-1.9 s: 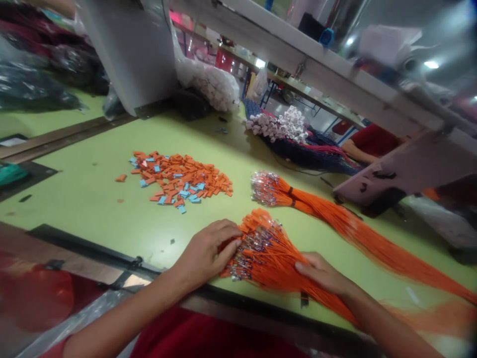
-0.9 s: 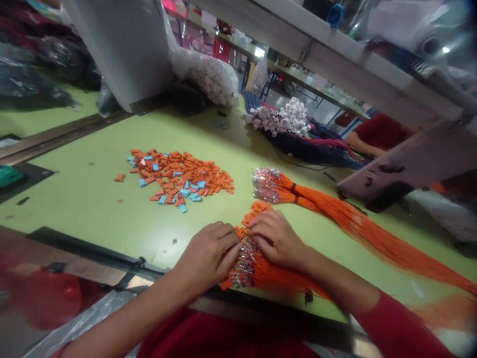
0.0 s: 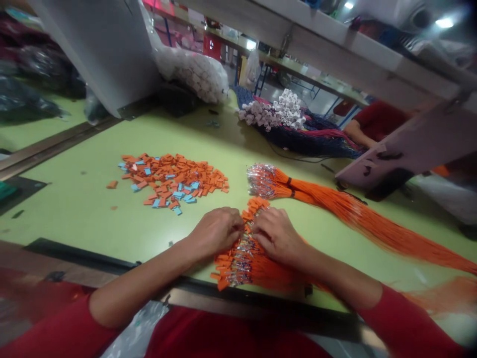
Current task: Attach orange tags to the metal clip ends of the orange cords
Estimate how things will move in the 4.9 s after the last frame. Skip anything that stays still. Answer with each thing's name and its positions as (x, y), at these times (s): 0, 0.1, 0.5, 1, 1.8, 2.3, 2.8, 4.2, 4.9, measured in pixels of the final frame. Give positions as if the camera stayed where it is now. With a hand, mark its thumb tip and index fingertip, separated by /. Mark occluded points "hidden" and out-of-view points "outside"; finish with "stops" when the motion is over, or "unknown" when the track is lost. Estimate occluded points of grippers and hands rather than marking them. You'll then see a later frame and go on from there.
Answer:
orange cord bundle with orange tags: (282, 272) (282, 272) (274, 275) (273, 269) (280, 272) (280, 276) (280, 281) (289, 264) (298, 268)
left hand: (235, 229)/(239, 234) (236, 230)/(241, 236) (243, 234)/(249, 241) (206, 195)/(208, 197) (235, 234)/(236, 232) (236, 239)/(241, 237) (238, 242)/(246, 242) (227, 258)/(239, 253) (205, 235)/(207, 232)
right hand: (257, 231)/(257, 235) (256, 232)/(256, 235) (254, 234)/(250, 230) (252, 230)/(250, 233) (248, 234)/(246, 238) (249, 238)/(248, 246) (250, 242)/(251, 249) (273, 218)/(272, 222) (320, 281)/(306, 252)

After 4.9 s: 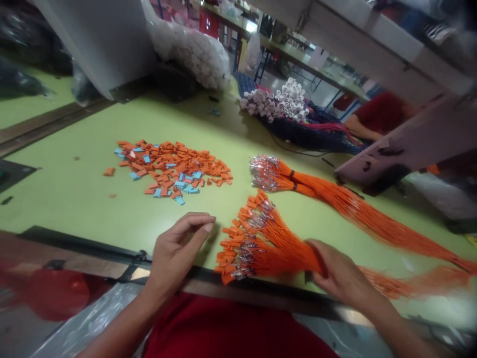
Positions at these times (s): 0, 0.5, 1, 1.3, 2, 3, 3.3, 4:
orange cord bundle with orange tags: (298, 258) (300, 249) (303, 241) stops
left hand: (211, 225)/(212, 222) (213, 224)/(213, 220) (223, 222)/(224, 218) (220, 224)/(221, 221) (235, 236)/(251, 229) (233, 244)/(244, 245) (233, 244)/(243, 243) (234, 252)/(241, 246)
right hand: (319, 269)/(307, 243) (315, 260)/(304, 245) (317, 254)/(305, 237) (312, 254)/(305, 239) (310, 244)/(303, 238) (312, 234)/(304, 237) stops

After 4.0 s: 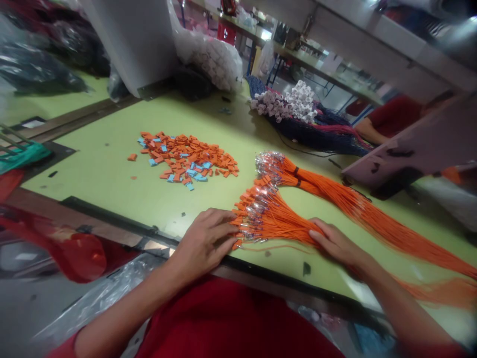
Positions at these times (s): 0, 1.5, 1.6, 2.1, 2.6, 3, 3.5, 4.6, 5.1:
orange cord bundle with orange tags: (302, 230) (305, 236) (303, 234) (302, 233) (299, 235) (309, 235) (318, 239) (311, 239) (309, 237)
black tape roll: (347, 181) (347, 181) (347, 181) (348, 178) (331, 241) (316, 232) (318, 250) (306, 251) (303, 250)
left hand: (235, 236)/(242, 231) (289, 235)/(287, 234) (290, 236)/(287, 234) (293, 240)/(292, 235) (295, 245)/(291, 234) (315, 242)/(314, 232) (318, 238)/(322, 247) (298, 222)/(296, 226) (286, 245)/(296, 227)
right hand: (310, 230)/(306, 233) (311, 244)/(306, 230) (331, 213)/(325, 206) (348, 179)/(344, 179) (348, 232)/(338, 246) (323, 240)/(317, 244) (328, 254)/(320, 239) (317, 252)/(305, 254) (313, 252)/(305, 248)

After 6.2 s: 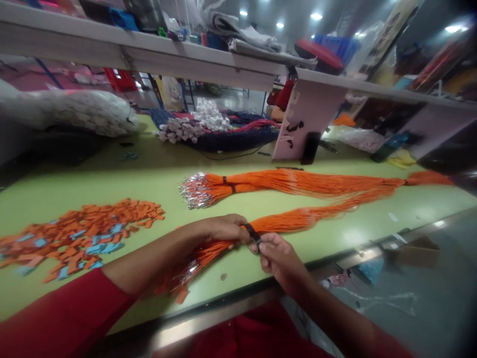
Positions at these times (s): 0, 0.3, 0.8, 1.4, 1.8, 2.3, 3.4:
orange cord bundle with orange tags: (261, 225) (261, 218) (266, 233) (263, 212) (262, 220) (262, 209) hidden
black tape roll: (256, 241) (254, 238) (242, 223) (252, 236) (241, 212) (248, 237) (250, 196)
left hand: (251, 244)/(253, 241) (253, 230)/(247, 224) (239, 234)/(247, 233) (247, 226)/(240, 228) (236, 234)/(239, 224) (251, 224)/(241, 229) unknown
right hand: (260, 245)/(264, 243) (256, 241)/(258, 240) (240, 219)/(240, 212) (260, 250)/(257, 239) (234, 209)/(236, 199) (256, 230)/(255, 234) (238, 210)/(230, 200)

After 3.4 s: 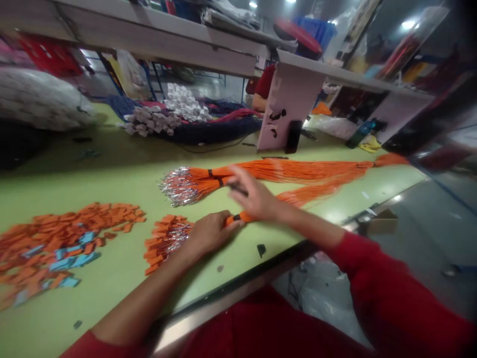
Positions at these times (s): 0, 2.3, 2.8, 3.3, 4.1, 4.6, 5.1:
orange cord bundle with bare metal clips: (272, 175) (272, 175) (272, 175) (281, 176) (270, 168) (277, 207) (276, 205)
black tape roll: (238, 188) (256, 153) stops
right hand: (229, 202)/(219, 193) (353, 166)/(355, 163) (358, 163)/(357, 164) (310, 185)/(307, 182) (300, 183)/(296, 178) (277, 153)/(277, 153) (277, 158)/(277, 159)

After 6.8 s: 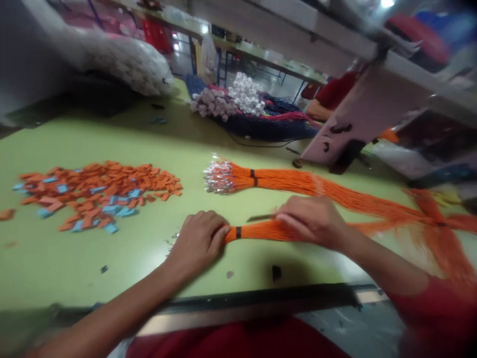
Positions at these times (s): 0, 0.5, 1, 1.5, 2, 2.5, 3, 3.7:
orange cord bundle with bare metal clips: (324, 234) (307, 231) (311, 228) (310, 227) (310, 212) (305, 212) (296, 213) (312, 226)
thin dark cutter blade: (262, 217) (317, 171) stops
black tape strip: (238, 233) (238, 233) (240, 235) (242, 236) (246, 231) (291, 293) hidden hidden
left hand: (226, 227)/(225, 234) (233, 232)/(223, 234) (231, 224)/(222, 235) (233, 247)/(233, 224) (234, 223)/(228, 227) (234, 226)/(227, 226) (230, 229)/(225, 230) (227, 264)/(226, 229)
right hand: (281, 212)/(278, 213) (318, 166)/(317, 163) (244, 230)/(243, 227) (242, 239)/(240, 241) (255, 248)/(248, 249) (306, 304)/(308, 304) (334, 310)/(335, 300) (230, 263)/(233, 236)

